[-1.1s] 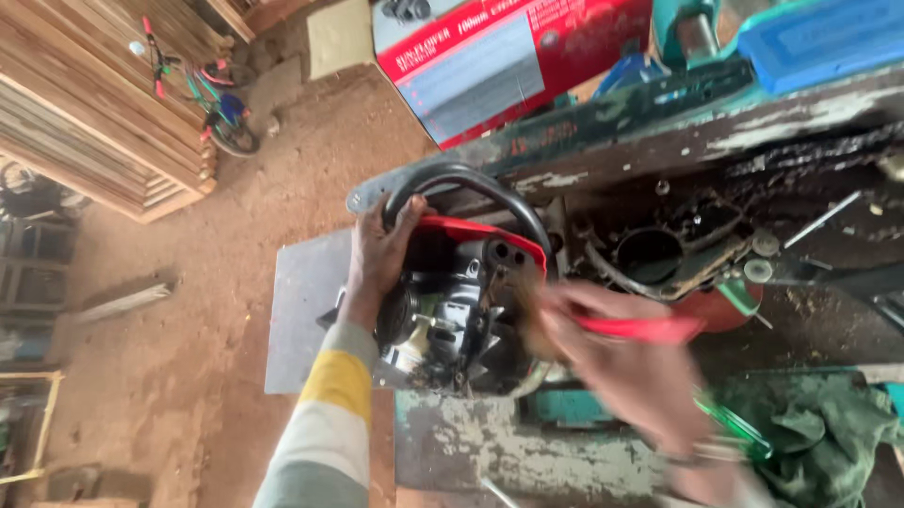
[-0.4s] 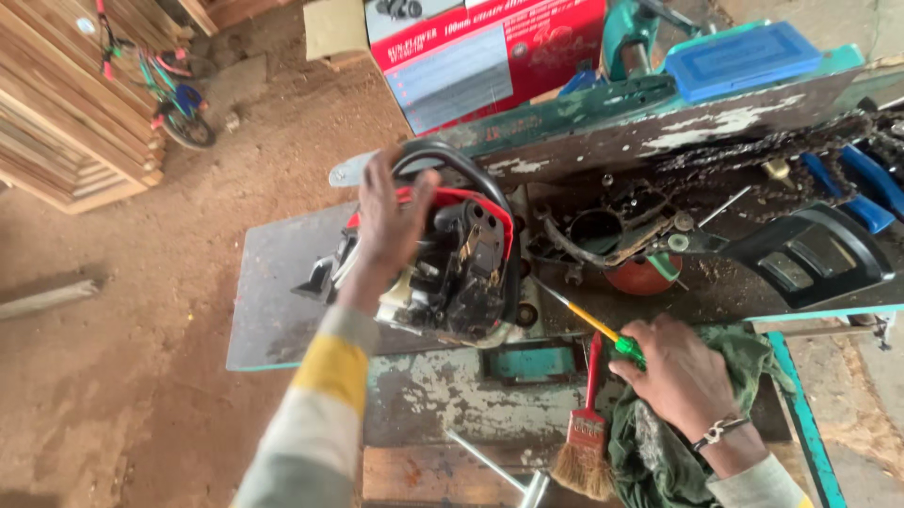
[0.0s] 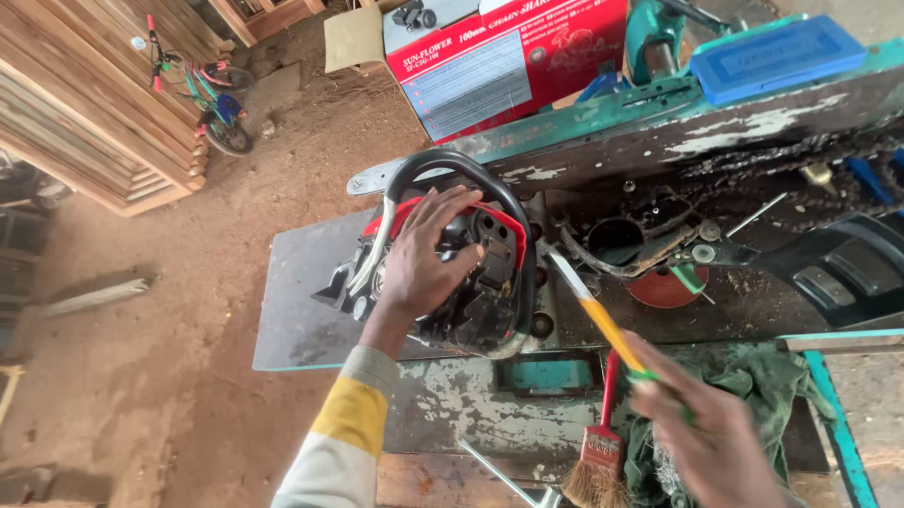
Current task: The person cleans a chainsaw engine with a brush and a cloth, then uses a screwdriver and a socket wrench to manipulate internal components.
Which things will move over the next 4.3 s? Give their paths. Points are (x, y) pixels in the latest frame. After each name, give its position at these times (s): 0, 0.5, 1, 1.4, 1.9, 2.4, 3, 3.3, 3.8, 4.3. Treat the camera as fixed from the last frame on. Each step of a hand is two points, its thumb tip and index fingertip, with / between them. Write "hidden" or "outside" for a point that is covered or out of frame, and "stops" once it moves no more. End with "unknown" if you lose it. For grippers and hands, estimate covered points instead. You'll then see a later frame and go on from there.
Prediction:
yellow and green screwdriver: (610, 333) (537, 307) (531, 296) (533, 310) (541, 307) (546, 294) (561, 299) (601, 318) hidden hidden
left hand: (481, 253)/(474, 193) (479, 250)/(477, 197) (478, 243)/(478, 192) (479, 245)/(476, 192) (481, 249)/(477, 198) (479, 248)/(477, 197) (487, 235)/(480, 186) (526, 257)/(522, 201) (366, 289)/(396, 273) (346, 284)/(342, 263)
right hand: (646, 397)/(638, 359) (552, 366)/(552, 326) (550, 352)/(547, 324) (558, 357)/(553, 330) (569, 353)/(562, 325) (575, 343)/(569, 324) (587, 332)/(587, 306) (577, 336)/(584, 293) unknown

